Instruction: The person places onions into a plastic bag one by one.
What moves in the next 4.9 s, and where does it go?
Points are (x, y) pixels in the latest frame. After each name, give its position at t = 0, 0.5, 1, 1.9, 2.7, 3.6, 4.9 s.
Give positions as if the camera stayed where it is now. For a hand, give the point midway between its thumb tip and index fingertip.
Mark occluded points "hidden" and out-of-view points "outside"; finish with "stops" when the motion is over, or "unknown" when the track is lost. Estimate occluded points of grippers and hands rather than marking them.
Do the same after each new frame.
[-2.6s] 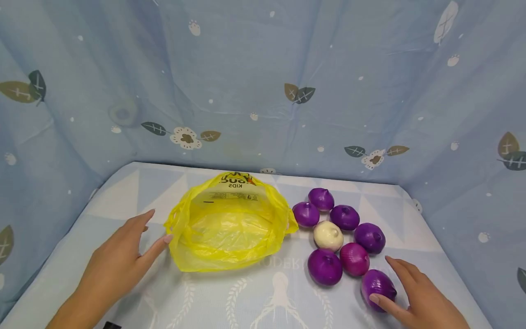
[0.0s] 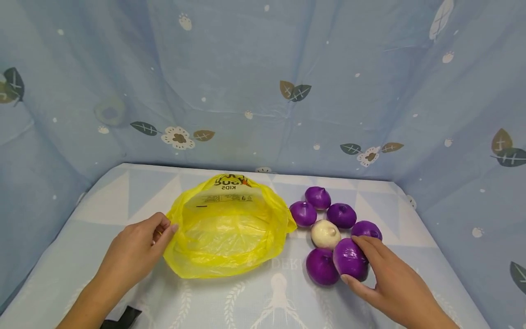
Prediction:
purple onion: (350, 260) (325, 236) (280, 224) (208, 224) (197, 211) (197, 206) (194, 206)
right hand: (346, 261) (319, 237) (276, 229) (205, 225) (195, 216) (200, 210) (205, 218)

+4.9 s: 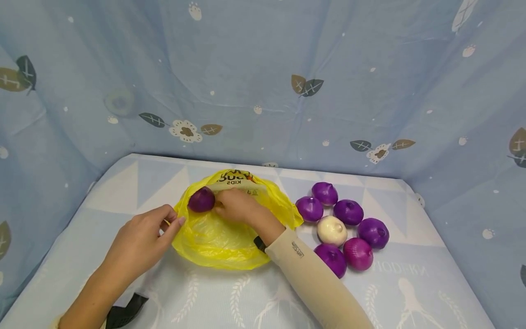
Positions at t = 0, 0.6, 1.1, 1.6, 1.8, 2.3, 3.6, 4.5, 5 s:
purple onion: (332, 260) (332, 260) (332, 260) (332, 260) (335, 265) (333, 262) (330, 258) (278, 227) (238, 207)
right hand: (212, 212) (225, 212) (270, 233) (318, 261) (327, 264) (326, 262) (323, 261) (276, 239) (237, 214)

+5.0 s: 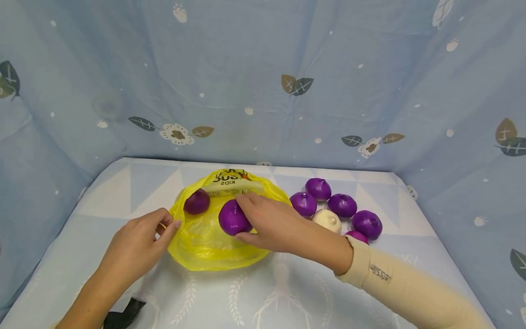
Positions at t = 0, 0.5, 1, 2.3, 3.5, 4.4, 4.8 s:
purple onion: (236, 218) (223, 203) (222, 200) stops
right hand: (234, 219) (220, 204) (223, 201) (225, 200) (312, 227) (322, 226) (321, 226)

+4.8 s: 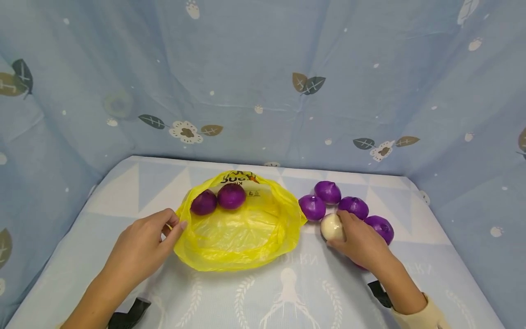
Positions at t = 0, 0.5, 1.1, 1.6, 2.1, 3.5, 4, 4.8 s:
white onion: (333, 228) (333, 223) (308, 220) (280, 217) (258, 218) (253, 196) (252, 194) (254, 192)
right hand: (331, 229) (330, 225) (304, 223) (277, 223) (257, 221) (256, 193) (254, 191) (251, 200)

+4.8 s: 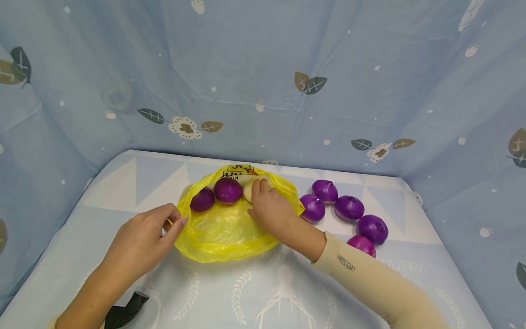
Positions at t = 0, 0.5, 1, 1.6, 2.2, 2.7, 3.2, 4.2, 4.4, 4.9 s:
magenta onion: (362, 246) (362, 246) (362, 246) (362, 246) (361, 250) (358, 249) (356, 248) (327, 233) (315, 228) (274, 216)
right hand: (250, 197) (271, 202) (318, 215) (353, 249) (358, 252) (354, 248) (352, 247) (321, 233) (307, 228) (267, 218)

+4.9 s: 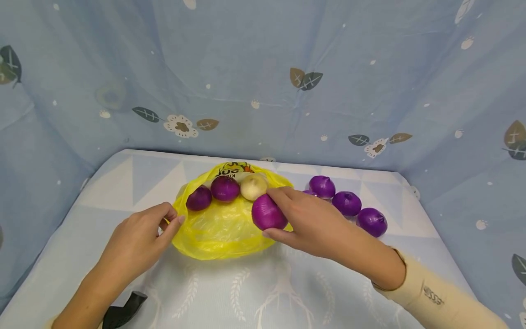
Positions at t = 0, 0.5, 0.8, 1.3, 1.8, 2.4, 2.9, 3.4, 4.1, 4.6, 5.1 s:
magenta onion: (270, 213) (224, 208) (206, 219) (205, 226) (201, 228) (198, 229) stops
right hand: (264, 215) (219, 211) (202, 222) (203, 229) (197, 229) (198, 228) (200, 227) (208, 225) (232, 221) (264, 219) (297, 211)

